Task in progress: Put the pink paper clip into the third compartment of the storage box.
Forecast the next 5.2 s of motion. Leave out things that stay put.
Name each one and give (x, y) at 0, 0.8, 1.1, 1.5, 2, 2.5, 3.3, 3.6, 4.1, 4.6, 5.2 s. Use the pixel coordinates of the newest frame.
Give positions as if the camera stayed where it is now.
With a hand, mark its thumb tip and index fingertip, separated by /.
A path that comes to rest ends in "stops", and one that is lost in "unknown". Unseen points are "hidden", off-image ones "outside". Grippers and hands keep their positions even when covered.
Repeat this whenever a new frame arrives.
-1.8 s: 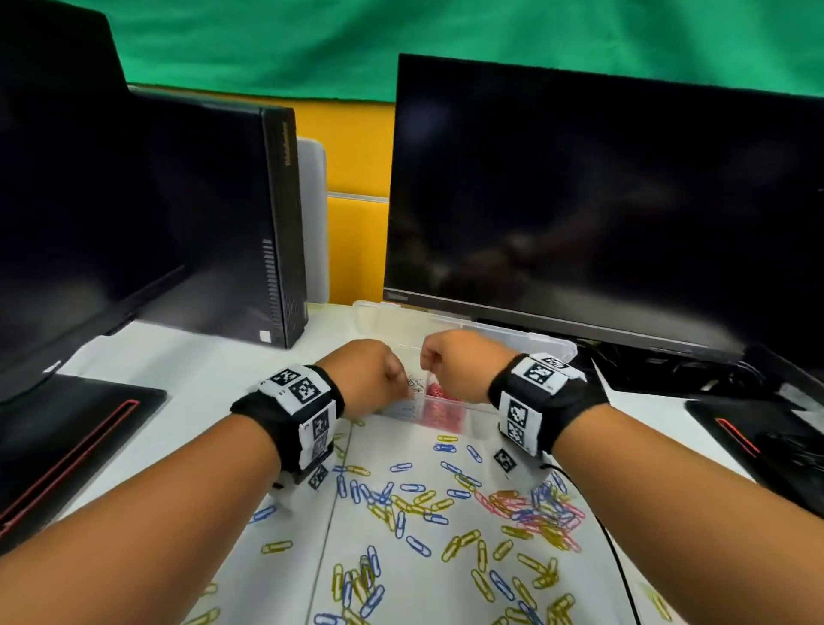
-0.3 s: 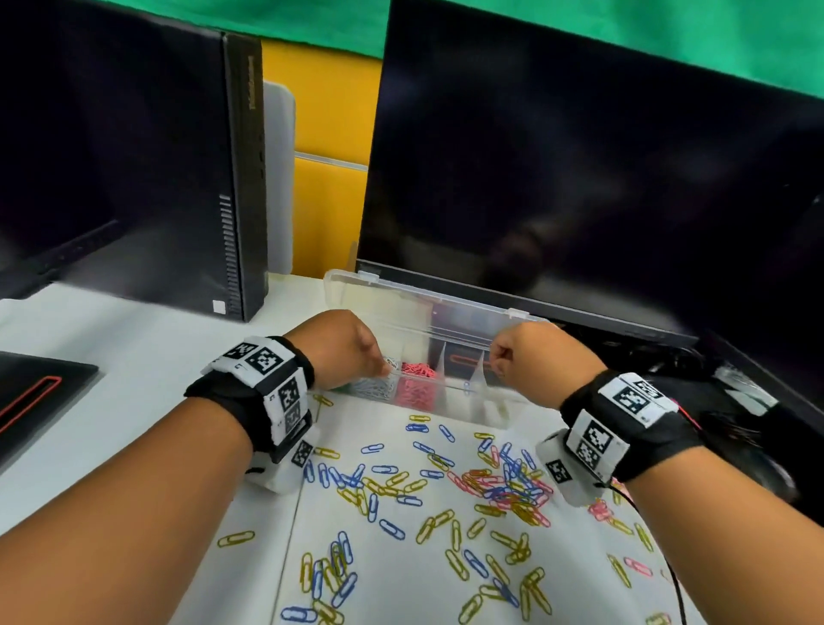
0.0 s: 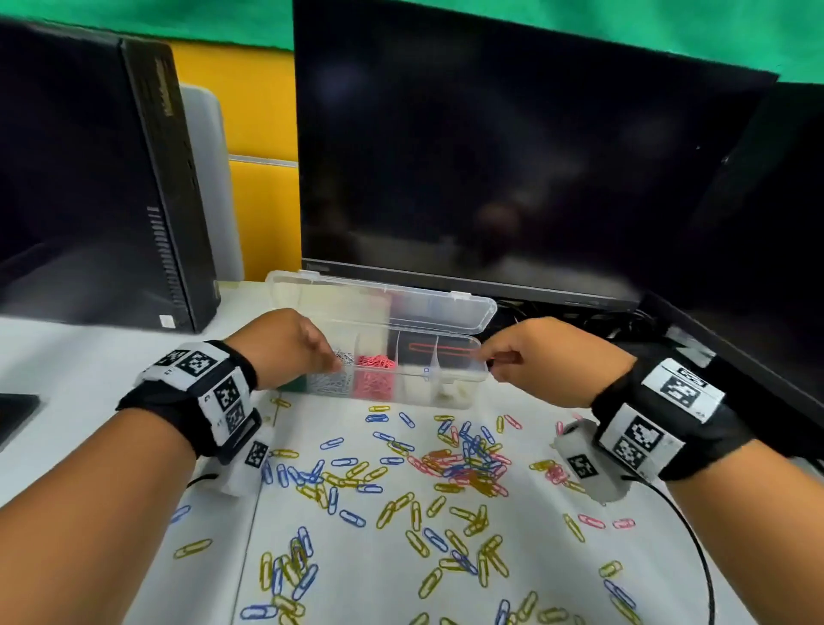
left hand: (343, 364)/(335, 369) (602, 515)/(585, 518) (598, 511)/(594, 521) (539, 409)/(564, 423) (583, 475)/(569, 465) (552, 439)/(548, 452) (578, 473)/(568, 466) (573, 468)/(553, 464) (394, 320)/(392, 338) (438, 377)/(441, 384) (444, 426)/(446, 429)
right hand: (499, 369)/(475, 366) (641, 521)/(648, 528) (641, 469)/(621, 467) (605, 434)/(622, 451) (590, 442)/(578, 437) (592, 446)/(606, 450) (591, 429)/(612, 439) (585, 435)/(580, 442) (592, 439)/(602, 448) (616, 390)/(626, 392) (559, 386)/(554, 380)

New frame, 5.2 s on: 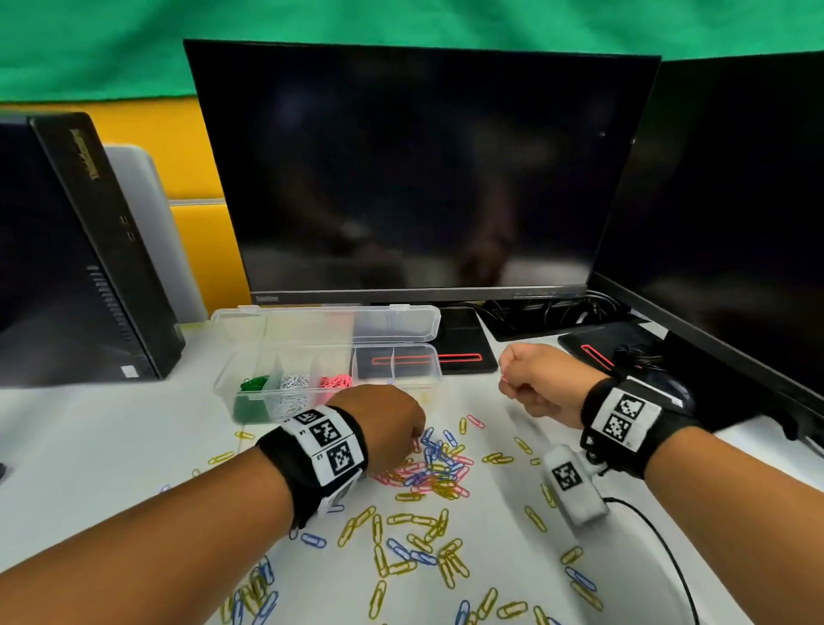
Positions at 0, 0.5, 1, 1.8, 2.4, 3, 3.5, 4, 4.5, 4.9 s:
bunch of pink paper clips: hidden hidden (476, 393) (436, 400) (342, 360) hidden hidden hidden hidden hidden
left hand: (402, 437)/(407, 438) (398, 436)/(403, 442) (383, 446)/(400, 447) (378, 448)/(367, 444) (301, 360)/(318, 350) (374, 482)/(384, 473) (363, 483)/(357, 484) (381, 482)/(388, 486) (367, 477)/(364, 478) (381, 475)/(376, 472)
right hand: (510, 381)/(502, 375) (468, 413)/(481, 417) (464, 385)/(474, 386) (425, 391)/(434, 389) (325, 315)/(326, 340) (463, 454)/(474, 465) (451, 482)/(470, 483) (449, 463)/(449, 450) (462, 474)/(466, 476) (464, 425)/(485, 443)

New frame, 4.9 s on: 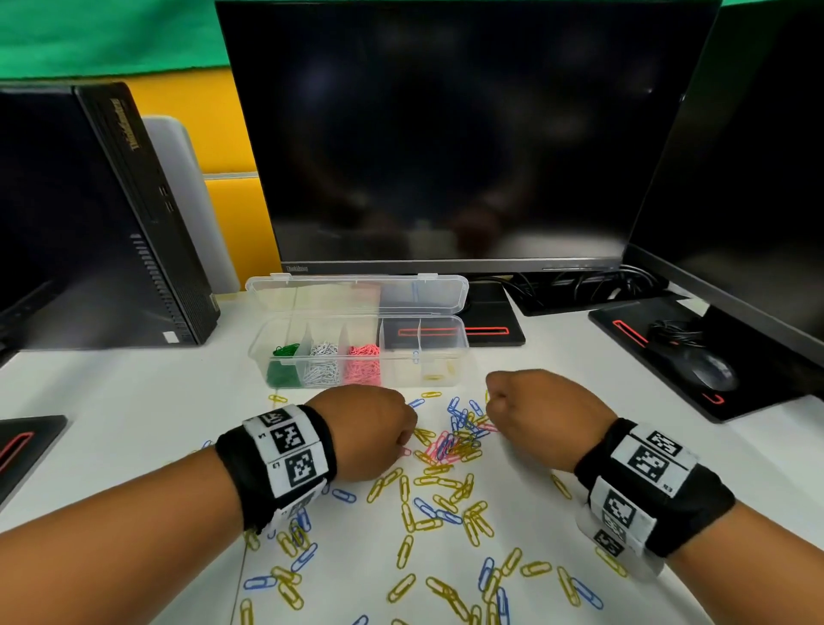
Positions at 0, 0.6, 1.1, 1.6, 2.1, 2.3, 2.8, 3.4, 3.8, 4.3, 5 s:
bunch of pink paper clips: (440, 448) (440, 448) (440, 448) (440, 448) (440, 448) (440, 448) (471, 412) (516, 358) hidden hidden hidden
left hand: (407, 439)/(403, 437) (421, 393)/(423, 410) (395, 446)/(412, 450) (414, 444)/(405, 441) (439, 421)/(448, 425) (447, 438)/(458, 427) (421, 390)/(405, 409) (438, 441)/(426, 436) (435, 438)/(429, 434) (430, 434)/(428, 432) (425, 435)/(419, 434)
right hand: (490, 393)/(511, 411) (503, 396)/(508, 414) (510, 403)/(495, 399) (491, 408)/(506, 423) (483, 428)/(510, 425) (494, 428)/(510, 422) (451, 423)/(453, 431) (519, 347)/(503, 347) (450, 449)/(447, 457) (466, 421)/(487, 426) (483, 390)/(474, 404)

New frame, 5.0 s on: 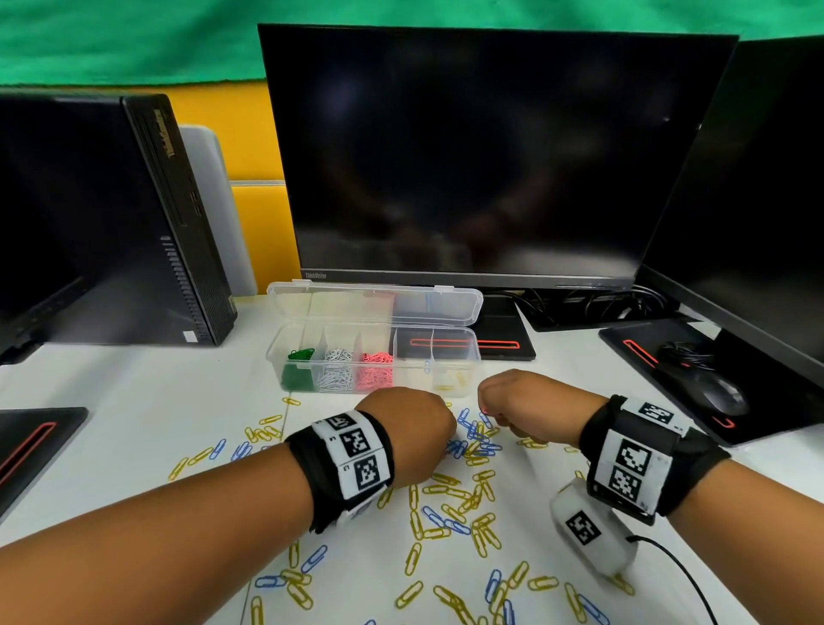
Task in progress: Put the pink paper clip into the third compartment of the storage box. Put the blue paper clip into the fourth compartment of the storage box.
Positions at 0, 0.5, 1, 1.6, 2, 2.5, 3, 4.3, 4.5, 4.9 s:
left hand: (435, 444)/(429, 443) (357, 328)/(368, 334) (372, 309)/(389, 313) (279, 432)/(287, 435) (271, 438)/(276, 442) (199, 388)/(223, 395) (222, 439)/(200, 443) (221, 423)/(196, 445) (224, 403)/(204, 434) (249, 444)/(227, 447)
right hand: (494, 402)/(485, 415) (398, 331)/(393, 328) (372, 301)/(375, 310) (375, 405)/(359, 407) (378, 409)/(373, 411) (370, 416)/(374, 421) (342, 413)/(345, 426) (330, 404)/(328, 414) (349, 440)/(351, 445) (318, 409)/(312, 418)

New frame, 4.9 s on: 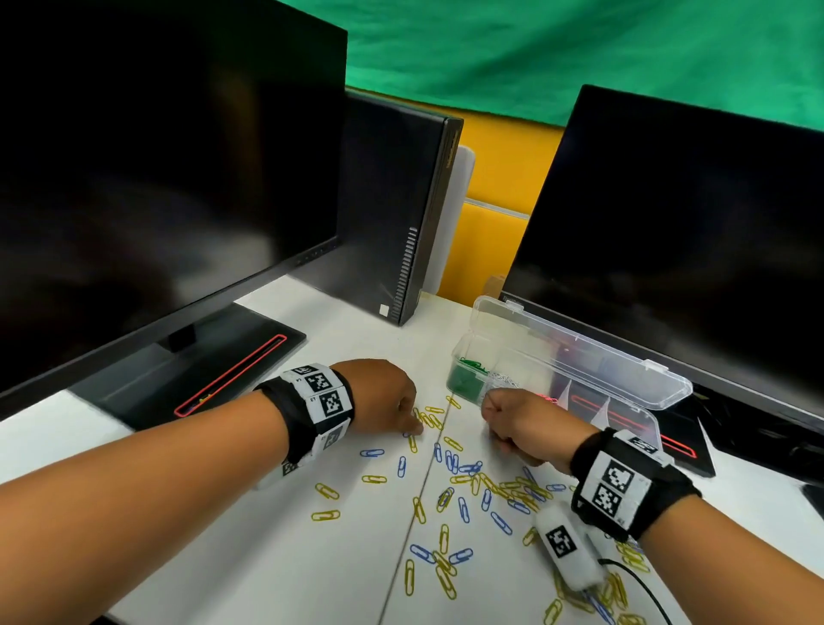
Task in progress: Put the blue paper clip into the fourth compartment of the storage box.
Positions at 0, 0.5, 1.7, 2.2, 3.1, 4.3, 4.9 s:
bunch of blue paper clips: hidden (489, 421) hidden (569, 433) stops
left hand: (421, 423)/(399, 416) (408, 379)/(384, 392) (390, 398)/(392, 404) (379, 384)/(380, 385) (386, 393)/(381, 411) (581, 395)/(611, 403) (386, 442)/(400, 449)
right hand: (492, 423)/(487, 429) (461, 413)/(461, 408) (601, 390)/(617, 402) (586, 395)/(561, 385) (421, 478)/(428, 475) (645, 496)/(619, 484) (635, 498)/(652, 505)

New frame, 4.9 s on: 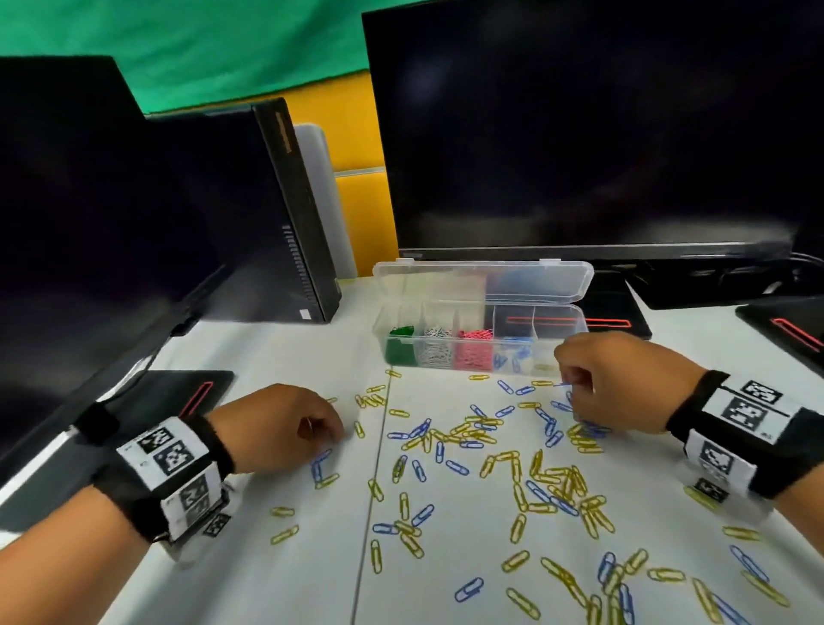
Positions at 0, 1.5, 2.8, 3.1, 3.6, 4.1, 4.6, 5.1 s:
left hand: (328, 441)/(346, 442) (314, 451)/(308, 458) (398, 405)/(383, 414) (395, 374)/(389, 396) (432, 415)/(415, 414) (432, 387)/(424, 395) (507, 309)/(500, 318) (521, 313)/(537, 308)
right hand: (571, 392)/(582, 392) (555, 404)/(562, 406) (562, 405)/(571, 413) (562, 379)/(563, 379) (546, 407)/(544, 406) (550, 370)/(557, 374) (560, 318)/(540, 322) (597, 427)/(586, 427)

